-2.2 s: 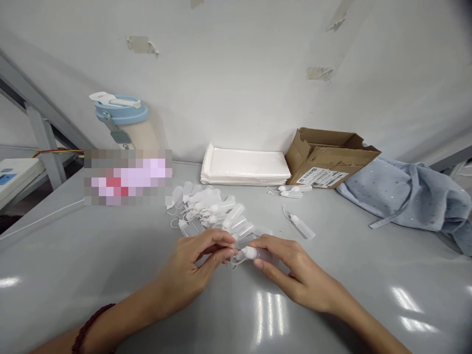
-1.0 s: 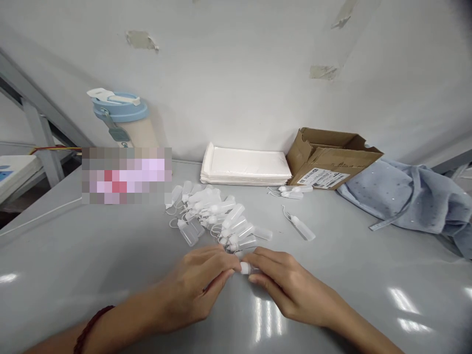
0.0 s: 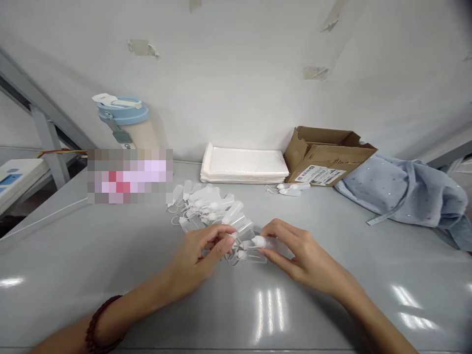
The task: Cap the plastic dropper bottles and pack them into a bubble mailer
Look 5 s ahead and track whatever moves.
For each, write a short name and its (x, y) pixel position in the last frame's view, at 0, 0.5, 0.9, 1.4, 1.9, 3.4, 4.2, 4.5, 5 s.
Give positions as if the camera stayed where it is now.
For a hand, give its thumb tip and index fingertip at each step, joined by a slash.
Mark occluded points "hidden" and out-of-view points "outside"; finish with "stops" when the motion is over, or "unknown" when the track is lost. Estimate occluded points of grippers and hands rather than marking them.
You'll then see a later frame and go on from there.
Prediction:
small plastic dropper bottle: (268, 243) (260, 250) (260, 250) (256, 256) (255, 239) hidden hidden hidden hidden
small plastic dropper bottle: (300, 186) (300, 186) (300, 186) (300, 186) (300, 186) (260, 248) (260, 249) (261, 252) (264, 253)
left hand: (232, 239)/(238, 237) (232, 247)/(239, 259) (232, 248)/(240, 259) (233, 256)/(239, 265) (230, 247)/(237, 252) (234, 247)/(236, 258) (235, 249)/(235, 266) (236, 256)/(236, 271) (235, 254)/(237, 268)
right hand: (264, 250)/(262, 244) (258, 259)/(254, 249) (258, 259)/(254, 249) (257, 260)/(250, 262) (266, 232)/(260, 224) (260, 246)/(242, 245) (261, 249)/(242, 248) (262, 253)/(242, 248) (264, 254)/(246, 250)

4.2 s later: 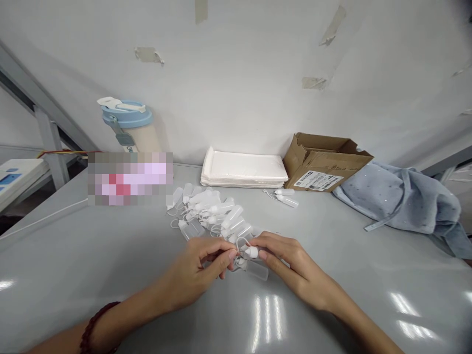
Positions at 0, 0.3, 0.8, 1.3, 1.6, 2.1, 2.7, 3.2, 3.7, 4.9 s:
small plastic dropper bottle: (260, 254) (261, 257) (264, 258) (263, 259) (262, 260) (259, 267) (257, 257) (257, 257) (257, 257) hidden
small plastic dropper bottle: (288, 201) (288, 201) (288, 201) (288, 201) (288, 201) (288, 201) (288, 203) (281, 211) (261, 238) (258, 247)
left hand: (234, 253)/(234, 271) (235, 260)/(235, 275) (235, 258)/(236, 273) (235, 260)/(237, 273) (235, 261)/(237, 275) (235, 269)/(232, 286) (229, 245)/(232, 248) (221, 232)/(225, 232) (225, 236)/(229, 246) (229, 245)/(230, 261)
right hand: (261, 253)/(242, 252) (262, 258)/(242, 252) (264, 259)/(245, 254) (265, 261)/(243, 256) (263, 264)/(243, 258) (259, 273)/(239, 269) (279, 206)/(276, 198) (280, 216)/(271, 207) (264, 245)/(249, 234) (260, 255)/(243, 244)

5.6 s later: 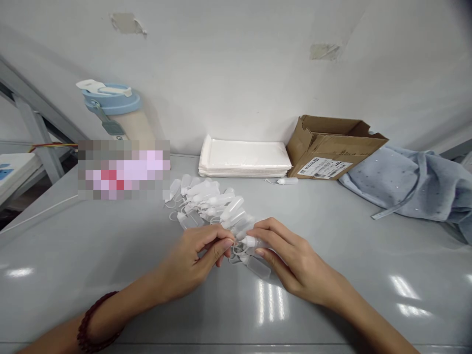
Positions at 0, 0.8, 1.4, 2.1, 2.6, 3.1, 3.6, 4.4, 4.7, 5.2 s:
small plastic dropper bottle: (258, 243) (252, 253) (258, 241) (258, 241) hidden hidden hidden hidden hidden hidden
small plastic dropper bottle: (288, 181) (288, 181) (288, 181) (273, 211) (263, 227) (261, 232) (263, 236) (259, 243) (258, 246) (247, 229)
left hand: (228, 240)/(231, 254) (230, 254)/(238, 263) (232, 247)/(234, 257) (225, 228)/(232, 231) (225, 228)/(226, 244) (230, 242)/(233, 255) (228, 243)/(231, 258) (231, 251)/(233, 262) (232, 252)/(234, 266) (228, 241)/(230, 253)
right hand: (263, 250)/(244, 239) (263, 260)/(242, 246) (268, 220)/(263, 201) (278, 216)/(268, 206) (270, 232)/(258, 221) (268, 239)/(254, 228) (272, 241)/(256, 230) (271, 247)/(253, 236) (267, 250)/(248, 239) (257, 226)/(246, 218)

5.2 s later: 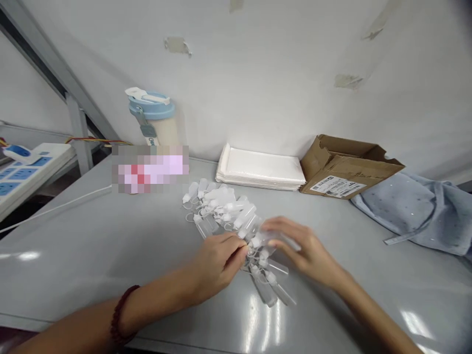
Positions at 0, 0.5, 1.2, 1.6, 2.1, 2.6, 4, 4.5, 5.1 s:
white bubble mailer: (260, 165) (261, 166) (302, 192) (321, 243) (333, 248) (321, 244) (348, 243) (319, 248) (314, 263)
left hand: (245, 247)/(245, 260) (281, 318)/(288, 286) (285, 253)/(280, 240) (276, 242)/(273, 248) (258, 233)/(259, 236) (253, 261)/(258, 261) (249, 237)/(261, 230) (238, 227)/(243, 216) (250, 230)/(260, 231)
right hand: (274, 237)/(264, 227) (257, 167)/(254, 156) (301, 199)/(287, 181) (288, 253)/(295, 215) (312, 249)/(306, 217) (305, 246)/(297, 217) (327, 240)/(334, 207) (307, 258)/(298, 222) (295, 264)/(284, 233)

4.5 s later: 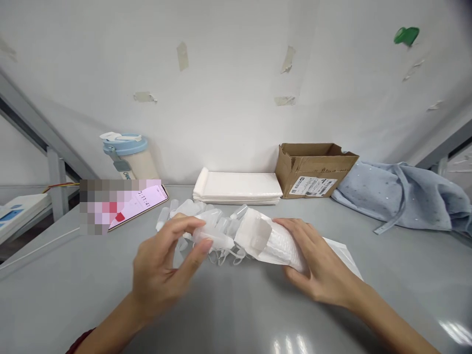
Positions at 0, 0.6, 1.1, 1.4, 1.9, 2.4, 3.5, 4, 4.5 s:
white bubble mailer: (297, 249) (294, 266) (297, 279) (296, 287) (302, 299) (295, 299) (295, 279) (297, 292) (298, 291)
small plastic dropper bottle: hidden hidden hidden hidden hidden (203, 222) (230, 244) hidden hidden
left hand: (203, 239)/(203, 226) (221, 242)/(232, 241) (236, 252)/(227, 281) (242, 256)/(231, 287) (254, 286)/(269, 269) (204, 227)/(204, 223) (227, 240)/(231, 229) (242, 267)/(257, 275) unknown
right hand: (291, 264)/(271, 225) (279, 274)/(260, 240) (269, 284)/(250, 252) (264, 261)/(257, 240) (269, 252)/(267, 264) (271, 249)/(271, 265) (273, 238)/(271, 251) (269, 243)/(268, 258) (265, 249)/(262, 261)

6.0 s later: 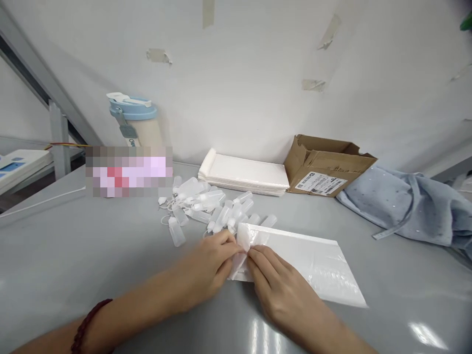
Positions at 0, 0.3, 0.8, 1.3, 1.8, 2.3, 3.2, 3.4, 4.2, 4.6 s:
white bubble mailer: (295, 264) (300, 262) (411, 204) (319, 220) (314, 216) stops
white bubble mailer: (244, 170) (244, 170) (244, 170) (244, 170) (244, 167) (256, 206) (292, 274) (287, 275) (285, 251) (286, 250)
left hand: (235, 256)/(248, 267) (234, 257)/(263, 252) (310, 192)/(302, 204) (287, 202)/(281, 197) (256, 181)/(257, 173) (281, 234)/(271, 238) (242, 272)/(240, 288) (239, 288)/(246, 304) (207, 223)/(210, 217) (197, 218)/(198, 220)
right hand: (258, 273)/(243, 264) (276, 270)/(254, 260) (324, 213)/(338, 190) (294, 232)/(306, 210) (287, 226)/(292, 215) (299, 226)/(282, 215) (260, 285)/(251, 233) (263, 287)/(253, 235) (267, 253)/(263, 227) (265, 252)/(263, 224)

